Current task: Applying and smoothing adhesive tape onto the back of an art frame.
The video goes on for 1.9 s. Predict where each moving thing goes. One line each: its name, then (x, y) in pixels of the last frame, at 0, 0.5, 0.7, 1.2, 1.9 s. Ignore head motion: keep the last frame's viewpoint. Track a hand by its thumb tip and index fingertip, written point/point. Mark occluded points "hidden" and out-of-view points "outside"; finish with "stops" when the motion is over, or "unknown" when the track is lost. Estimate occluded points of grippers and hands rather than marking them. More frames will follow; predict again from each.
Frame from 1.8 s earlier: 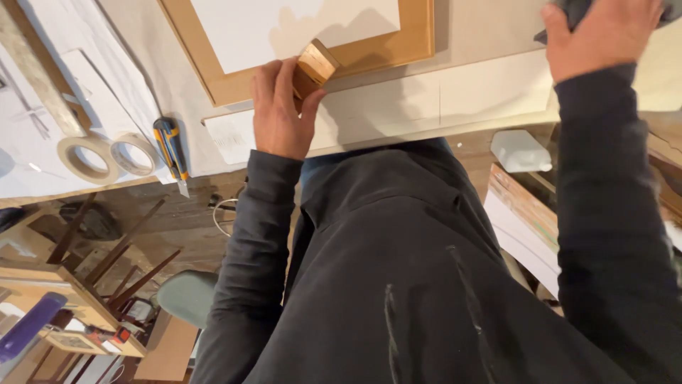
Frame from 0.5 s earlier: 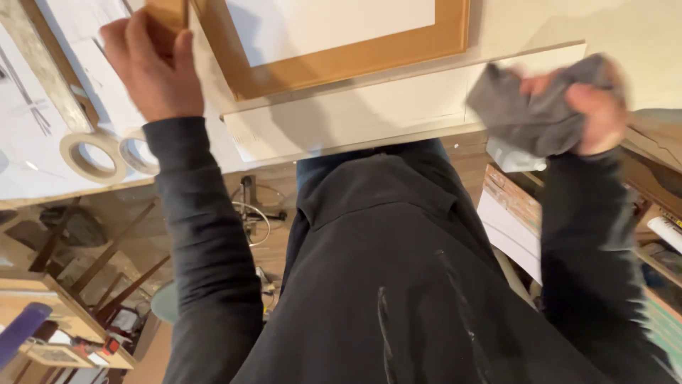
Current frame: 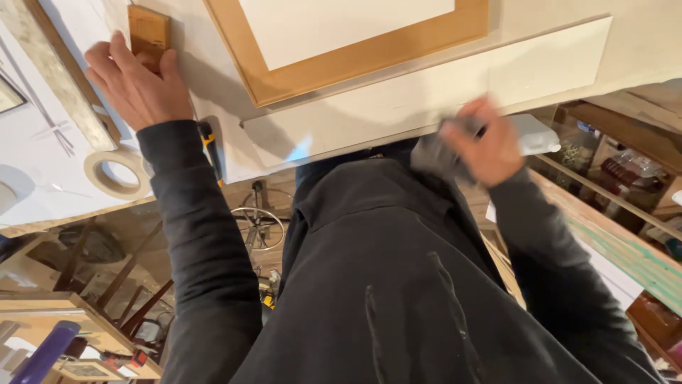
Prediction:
small wooden block: (149, 36) (153, 51) stops
gray cloth: (445, 155) (473, 70) (436, 67) (269, 103) (446, 53)
left hand: (170, 56)/(129, 39) (230, 59)/(231, 65) (229, 59)/(231, 62) (215, 62)/(217, 65) (231, 95)/(232, 99)
right hand: (449, 132)/(460, 122) (486, 41)/(491, 36) (445, 54)/(448, 46) (272, 103)/(270, 93) (453, 40)/(458, 30)

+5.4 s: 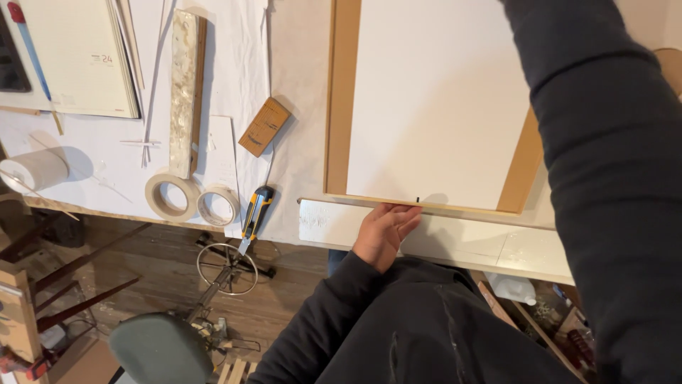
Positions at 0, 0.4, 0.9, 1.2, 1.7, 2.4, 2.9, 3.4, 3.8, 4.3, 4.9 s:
wooden picture frame with white backing: (432, 101) (438, 113) (422, 197) stops
brown tape roll: (671, 68) (671, 68) (671, 68) (671, 68) (671, 68) (632, 147) (406, 259) (383, 237) (394, 222) (387, 222) (383, 223)
left hand: (401, 212)/(409, 198) (351, 211)/(325, 175) (329, 208)/(320, 169) (336, 196)/(330, 159) (352, 191)/(352, 157) (372, 221)/(365, 201) (374, 268)/(367, 222) (331, 220)/(325, 203) (328, 202)/(318, 187) (322, 199)/(312, 183) (318, 204)/(320, 193)

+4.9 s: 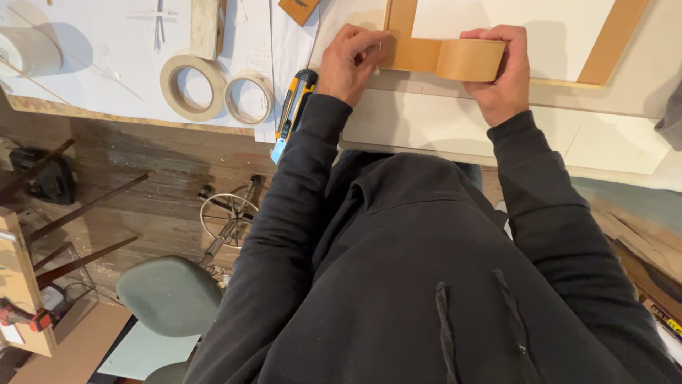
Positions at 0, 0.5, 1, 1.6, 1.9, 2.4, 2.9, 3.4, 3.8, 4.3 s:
brown tape roll: (470, 60) (470, 61) (469, 60) (471, 60) (472, 61) (472, 62) (468, 62) (471, 61) (471, 61) (610, 73)
left hand: (379, 56)/(386, 35) (378, 57)/(383, 37) (380, 56)/(378, 49) (380, 55)/(379, 48) (381, 56)/(381, 47) (382, 67)/(384, 44) (378, 63)/(382, 41) (379, 61)/(384, 41) (380, 59)/(385, 37) (373, 59)/(378, 38)
right hand: (460, 72)/(485, 45) (459, 73)/(485, 45) (459, 72)/(485, 44) (461, 71)/(486, 44) (461, 71)/(487, 44) (465, 72)/(483, 44) (460, 75)/(477, 45) (464, 76)/(480, 43) (463, 75)/(479, 40) (585, 93)/(613, 59)

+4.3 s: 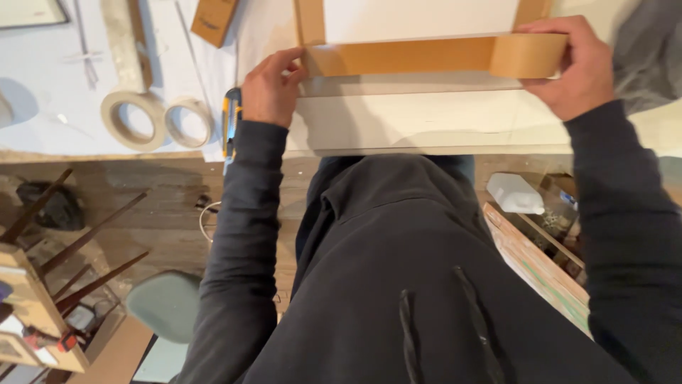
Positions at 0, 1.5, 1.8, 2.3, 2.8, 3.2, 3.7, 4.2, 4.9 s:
brown tape roll: (529, 55) (571, 36) (639, 28) (582, 3) outside stops
yellow and black utility knife: (230, 124) (230, 124) (230, 124) (230, 124) (230, 124) (230, 124) (230, 124) (230, 124) (247, 139)
left hand: (300, 72)/(300, 50) (298, 74)/(297, 54) (310, 66)/(312, 49) (525, 82)/(564, 41) (540, 53)/(561, 30) (546, 42)/(553, 35) (539, 28)/(541, 26) (492, 20)/(505, 8) (219, 90)/(200, 70)
right hand: (519, 74)/(536, 37) (556, 60)/(583, 28) (625, 32)/(617, 18) (585, 3)/(561, 5) (568, 71)/(589, 41) (559, 53)/(574, 47) (585, 72)/(591, 70) (566, 72)/(573, 75) (555, 57)/(557, 62)

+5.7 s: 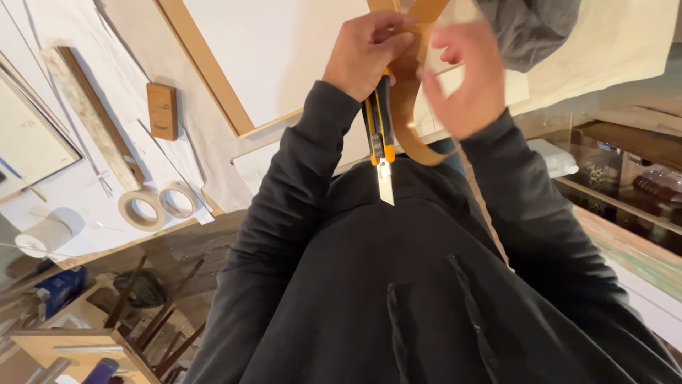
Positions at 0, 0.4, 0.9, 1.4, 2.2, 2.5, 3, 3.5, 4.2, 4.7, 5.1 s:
yellow and black utility knife: (379, 130) (398, 122) (494, 110) (495, 126) (474, 100) (479, 90) (479, 86) (486, 88) (480, 85) (623, 10) (650, 27)
strip of brown tape: hidden hidden hidden hidden hidden hidden hidden hidden (355, 110) (353, 114) (391, 109)
left hand: (408, 40)/(412, 20) (403, 36)/(407, 24) (395, 48)/(400, 30) (398, 66)/(402, 37) (404, 63)/(409, 33) (410, 64)/(414, 51) (411, 63)/(399, 56) (411, 68)/(405, 58) (409, 72)/(410, 60) (391, 85)/(390, 34) (398, 117)/(397, 48)
right hand: (428, 64)/(438, 44) (382, 131)/(382, 113) (524, 83)/(490, 92) (513, 92)/(475, 107) (459, 84)/(433, 102) (460, 76)/(434, 99) (463, 74)/(437, 101) (467, 77)/(443, 104) (477, 71)/(447, 98) (613, 25)/(646, 0) (410, 98)/(419, 66)

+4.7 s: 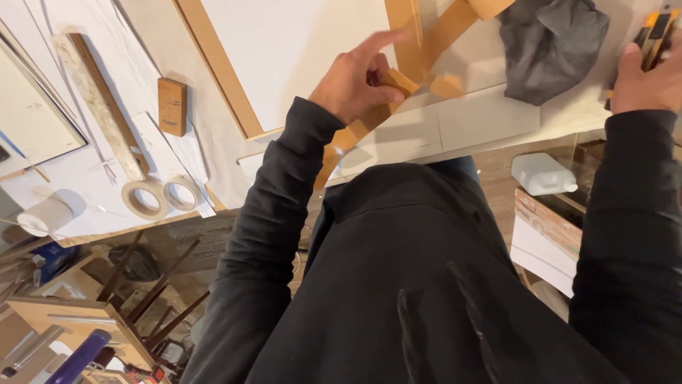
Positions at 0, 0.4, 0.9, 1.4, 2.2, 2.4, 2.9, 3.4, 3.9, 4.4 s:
yellow and black utility knife: (650, 45) (675, 73) stops
strip of brown tape: (360, 126) (400, 126) (371, 161) (379, 173) (379, 260) (372, 257) (253, 238) (234, 225) (335, 184) (368, 146)
left hand: (402, 101)/(407, 49) (406, 135)/(412, 66) (288, 214)/(296, 185) (286, 201)/(280, 194) (353, 244)/(359, 242) (327, 248)/(332, 245) (107, 270)/(119, 264) (85, 253)/(93, 251) (234, 218)/(232, 209) (286, 171)/(279, 164)
right hand: (638, 57)/(676, 37) (420, 117)/(433, 87) (479, 113)/(474, 105) (482, 128)/(479, 119) (375, 217)/(367, 220) (375, 222)/(362, 224) (366, 219)/(353, 214) (372, 207)/(367, 199) (459, 160)/(448, 149) (456, 125)/(473, 102)

